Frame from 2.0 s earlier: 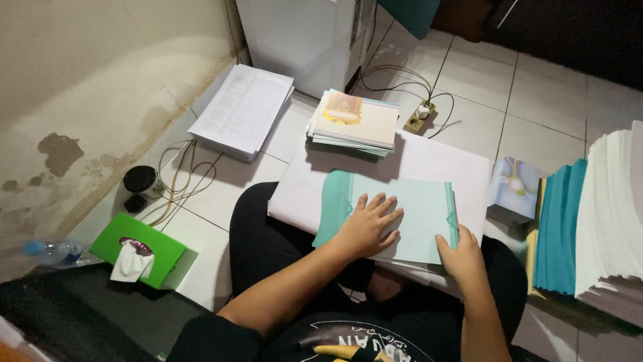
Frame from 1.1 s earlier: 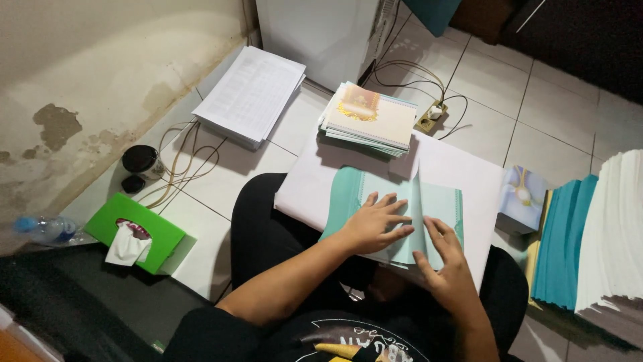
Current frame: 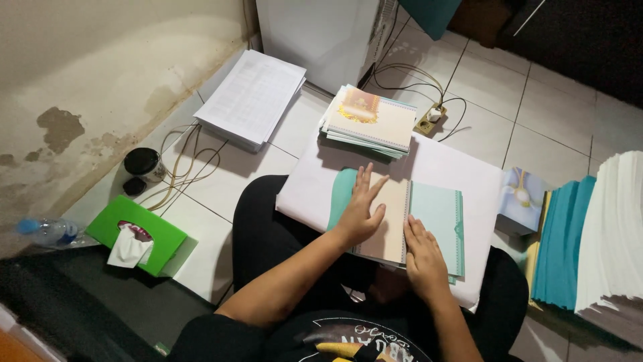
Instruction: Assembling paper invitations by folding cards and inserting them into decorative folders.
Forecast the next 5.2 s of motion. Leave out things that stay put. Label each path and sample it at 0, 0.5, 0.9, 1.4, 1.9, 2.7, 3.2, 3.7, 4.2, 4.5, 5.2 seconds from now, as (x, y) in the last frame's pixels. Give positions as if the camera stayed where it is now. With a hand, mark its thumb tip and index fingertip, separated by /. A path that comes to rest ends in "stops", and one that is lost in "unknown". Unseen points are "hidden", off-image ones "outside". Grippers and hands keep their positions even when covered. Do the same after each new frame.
teal and cream invitation card: (379, 215) (375, 215) (372, 216) (373, 217) (373, 217) (369, 221) (384, 201) (387, 212) (371, 216) stops
left hand: (384, 206)/(390, 178) (398, 223)/(400, 199) (403, 204)/(412, 184) (402, 206)/(412, 187) (401, 203)/(410, 186) (384, 252)/(410, 213) (367, 174)/(364, 182) (369, 194)/(362, 175) (381, 200)/(389, 178) (386, 202)/(384, 181) (384, 206)/(385, 183)
right hand: (412, 253)/(404, 221) (412, 221)/(404, 195) (412, 233)/(408, 204) (410, 234)/(408, 207) (410, 234)/(405, 205) (456, 220)/(456, 201) (456, 213)/(444, 199) (415, 221)/(427, 199) (402, 236)/(394, 221) (402, 247)/(392, 219) (403, 261)/(395, 232)

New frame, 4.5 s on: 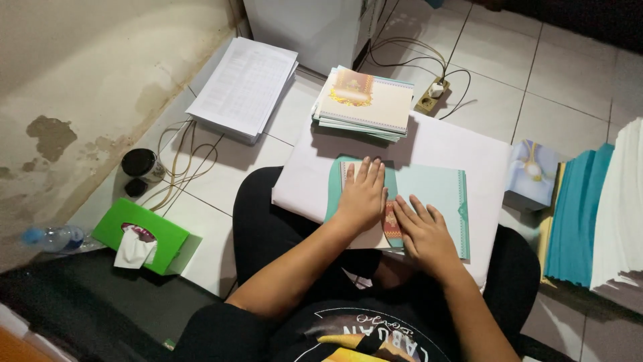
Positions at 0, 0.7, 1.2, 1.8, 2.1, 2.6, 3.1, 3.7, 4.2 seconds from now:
left hand: (386, 188)/(383, 167) (384, 192)/(384, 168) (372, 191)/(378, 167) (383, 199)/(395, 197) (382, 202)/(403, 177) (386, 194)/(387, 171) stops
right hand: (404, 234)/(392, 206) (406, 248)/(396, 218) (380, 229)/(394, 198) (421, 213)/(418, 201) (392, 227)/(390, 218) (395, 203)/(394, 180) (392, 226)/(397, 199) (393, 214)/(398, 188) (395, 189)/(400, 167)

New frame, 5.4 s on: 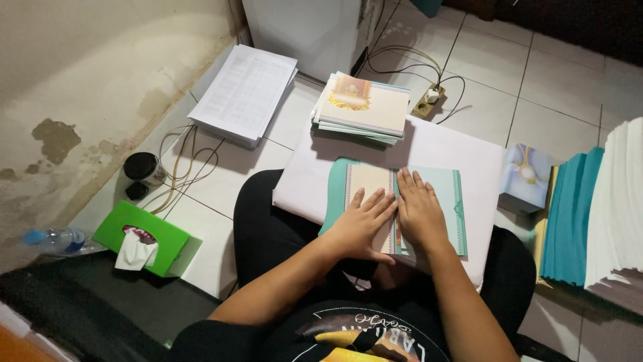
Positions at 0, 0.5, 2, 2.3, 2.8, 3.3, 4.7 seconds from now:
teal and cream invitation card: (374, 208) (367, 191) (356, 106) stops
teal and cream invitation card: (440, 205) (440, 205) (398, 207) (392, 204) (383, 198) (374, 201) (373, 202)
left hand: (393, 266)/(396, 204) (379, 200)/(393, 193) (409, 227)/(409, 193) (408, 225)/(407, 194) (396, 196)/(406, 190) (369, 179)/(351, 147) (395, 187)/(400, 169)
right hand: (399, 199)/(398, 175) (419, 194)/(412, 175) (444, 227)/(463, 216) (443, 221)/(449, 207) (391, 243)/(415, 203) (395, 225)/(404, 200) (407, 199)/(407, 176)

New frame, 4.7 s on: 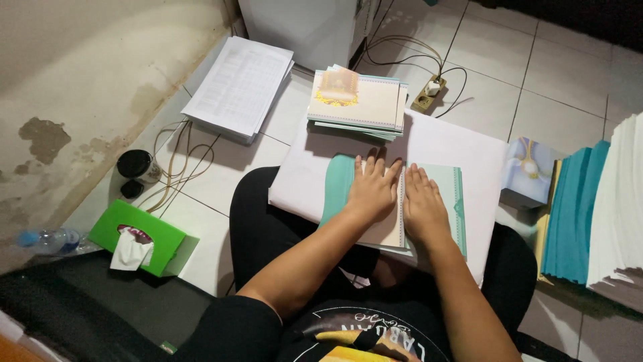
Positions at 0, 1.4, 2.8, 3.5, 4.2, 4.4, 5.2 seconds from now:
teal and cream invitation card: (370, 202) (372, 203) (374, 202) (377, 192) (381, 207) (375, 188) (390, 179)
left hand: (395, 183)/(399, 164) (373, 239)/(395, 195) (370, 195)/(380, 180) (393, 206)/(395, 181) (395, 213)/(399, 187) (397, 229)/(412, 207) (371, 253)/(399, 228)
right hand: (406, 195)/(407, 172) (441, 221)/(459, 191) (418, 232)/(410, 203) (404, 192)/(397, 165) (408, 203)/(399, 176) (413, 204)/(409, 179) (420, 215)/(425, 207)

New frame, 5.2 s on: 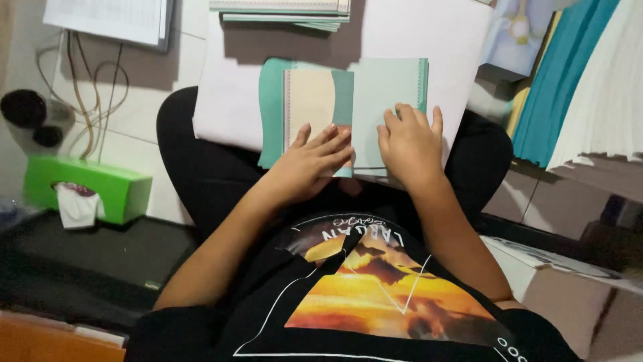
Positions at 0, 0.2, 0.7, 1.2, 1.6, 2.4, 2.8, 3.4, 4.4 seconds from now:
teal and cream invitation card: (318, 121) (314, 124) (284, 42) outside outside stops
teal and cream invitation card: (382, 106) (382, 106) (382, 106) (382, 106) (344, 107) (343, 108) (343, 108) (316, 107) (310, 112)
left hand: (328, 177)/(355, 148) (323, 173)/(350, 152) (252, 32)/(249, 10) unknown
right hand: (379, 127)/(386, 114) (381, 138)/(383, 119) (371, 91)/(378, 65) (330, 1)/outside (409, 125)/(431, 102) (391, 130)/(416, 106) (386, 141)/(419, 114) (350, 149)/(353, 113) (355, 90)/(347, 60)

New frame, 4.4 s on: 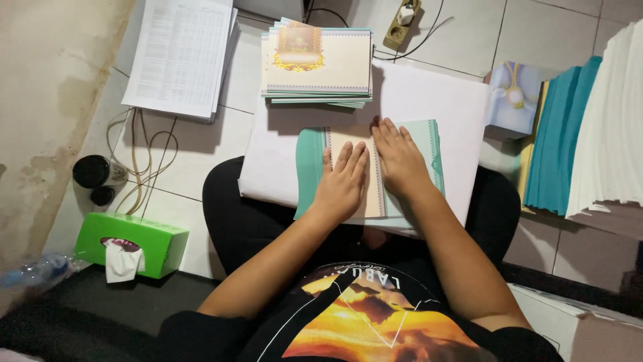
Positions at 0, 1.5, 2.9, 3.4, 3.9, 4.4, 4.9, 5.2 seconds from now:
teal and cream invitation card: (344, 173) (337, 191) (337, 189) (345, 185) (332, 187) (337, 188) stops
left hand: (363, 177)/(367, 150) (334, 172)/(342, 143) (338, 177)/(343, 145) (351, 182)/(363, 175) (351, 181)/(352, 146) (353, 175)/(345, 145) (353, 175)/(345, 145) (358, 239)/(361, 189)
right hand: (380, 154)/(372, 130) (366, 206)/(355, 185) (356, 222)/(365, 184) (382, 192)/(380, 166) (361, 207)/(361, 172) (365, 205)/(359, 176) (366, 199)/(360, 171) (375, 201)/(365, 176)

